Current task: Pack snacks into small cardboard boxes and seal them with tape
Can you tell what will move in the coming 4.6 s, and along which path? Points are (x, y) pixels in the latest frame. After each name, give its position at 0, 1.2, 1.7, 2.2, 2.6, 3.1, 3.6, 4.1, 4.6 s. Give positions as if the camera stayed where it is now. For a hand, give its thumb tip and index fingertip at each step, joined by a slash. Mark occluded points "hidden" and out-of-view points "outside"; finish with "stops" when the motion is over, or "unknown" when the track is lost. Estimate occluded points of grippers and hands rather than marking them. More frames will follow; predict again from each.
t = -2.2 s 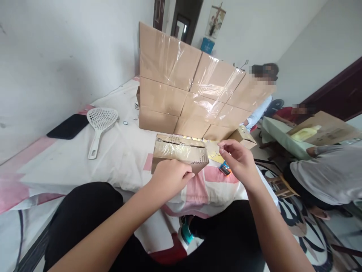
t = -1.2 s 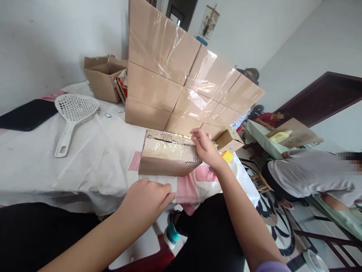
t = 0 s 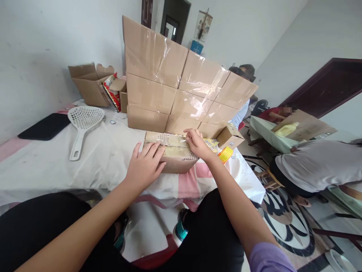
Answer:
small cardboard box with printed flaps: (171, 153) (171, 153) (170, 152) (170, 150) (170, 151) (170, 151) (160, 148) (156, 143) (159, 144)
strip of clear tape: (171, 140) (172, 140) (172, 140) (172, 140) (172, 140) (172, 140) (165, 136) (160, 132) (163, 134)
small blue and white sticker: hidden hidden hidden hidden (207, 143) (205, 141) (191, 148) (186, 144) (183, 146)
left hand: (164, 161)/(165, 147) (163, 161)/(165, 148) (161, 159)/(164, 147) (161, 159)/(164, 147) (161, 162)/(164, 147) (160, 161)/(162, 147) (152, 152)/(152, 141) (148, 149)/(146, 137) (151, 151)/(148, 139)
right hand: (187, 139)/(182, 134) (181, 148)/(189, 139) (206, 142)/(204, 138) (200, 148)/(202, 146) (209, 144)/(208, 141) (205, 141)/(205, 142) (192, 147)/(196, 148) (185, 144)/(188, 144) (183, 145)/(185, 145)

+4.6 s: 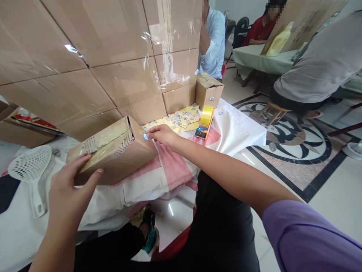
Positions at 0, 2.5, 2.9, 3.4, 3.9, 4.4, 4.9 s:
small cardboard box with printed flaps: (112, 152) (98, 158) (126, 103) (243, 96) (205, 85) stops
small cardboard box with old tape on its flaps: (18, 127) (18, 127) (18, 127) (18, 127) (18, 127) (18, 127) outside
strip of clear tape: (103, 141) (101, 148) (123, 80) (247, 83) hidden hidden hidden
left hand: (100, 168)/(92, 155) (88, 171)/(84, 158) (75, 166)/(58, 142) (72, 162)/(60, 140) (96, 155)/(100, 154) (38, 144)/(39, 135) (31, 128)/(1, 124)
right hand: (145, 136)/(146, 136) (130, 176)/(140, 135) (155, 119)/(182, 79) (237, 110)/(271, 102) (210, 102)/(217, 96) (194, 123)/(195, 127) (168, 166)/(172, 170)

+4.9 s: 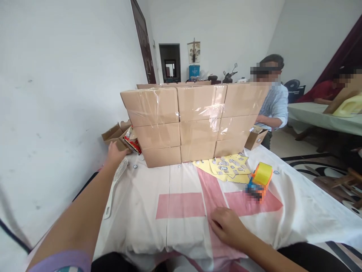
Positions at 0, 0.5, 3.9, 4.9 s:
small cardboard box with old tape on its flaps: (117, 138) hidden (187, 181) (187, 181)
small white and green drink carton: hidden hidden (100, 174) outside

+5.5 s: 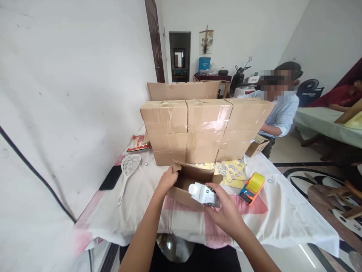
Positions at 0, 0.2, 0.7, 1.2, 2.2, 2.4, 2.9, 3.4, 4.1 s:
small cardboard box with old tape on its flaps: (192, 187) (196, 195) (197, 196) (200, 199) (205, 205) (205, 204) (200, 195) (197, 184) (197, 180)
small white and green drink carton: (204, 195) (205, 189) (194, 191) (195, 195) (199, 195) (201, 198) (200, 195) (199, 199) hidden
left hand: (177, 175)/(176, 171) (175, 183)/(176, 182) (176, 186)/(175, 185) (176, 188)/(176, 185) (184, 189)/(186, 182) (184, 191)/(186, 184) (184, 194)/(185, 189) (178, 195)/(180, 183) (186, 190)/(193, 186)
right hand: (207, 202)/(205, 185) (211, 196)/(207, 181) (202, 197)/(198, 189) (203, 194)/(196, 182) (196, 201)/(201, 213) (194, 202)/(199, 216) (201, 202)/(206, 207) (238, 207)/(240, 193) (218, 207)/(221, 191)

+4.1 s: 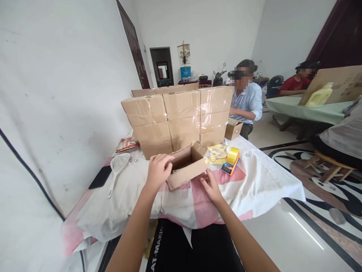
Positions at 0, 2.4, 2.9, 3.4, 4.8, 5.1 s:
small cardboard box with old tape on its flaps: (186, 166) (180, 166) (179, 165) (180, 163) (180, 165) (180, 167)
left hand: (169, 162)/(175, 159) (177, 163)/(178, 165) (176, 163)/(178, 165) (176, 163)/(178, 160) (165, 165)/(163, 156) (164, 168)/(165, 159)

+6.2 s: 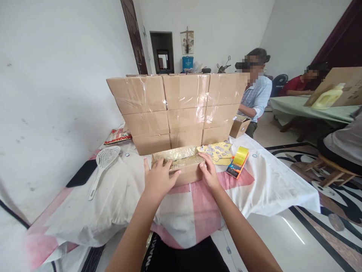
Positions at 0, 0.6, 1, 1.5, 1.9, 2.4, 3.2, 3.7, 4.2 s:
orange and blue tape dispenser with yellow tape: (238, 162) (238, 162) (238, 158) (238, 162) (230, 169) (216, 179) (216, 180) (217, 182) (220, 185)
left hand: (179, 170)/(173, 162) (175, 169)/(172, 155) (180, 194)/(184, 187) (205, 189)/(206, 200) (206, 186)/(209, 191) (205, 184)/(206, 177) (203, 189)/(204, 185) (209, 192)/(211, 191) (211, 193)/(213, 192)
right hand: (201, 163)/(198, 154) (199, 167)/(198, 154) (226, 160)/(234, 152) (232, 160)/(238, 157) (225, 164)/(228, 159) (208, 185)/(213, 171) (209, 185)/(212, 172) (212, 180)/(213, 174) (223, 179)/(214, 179)

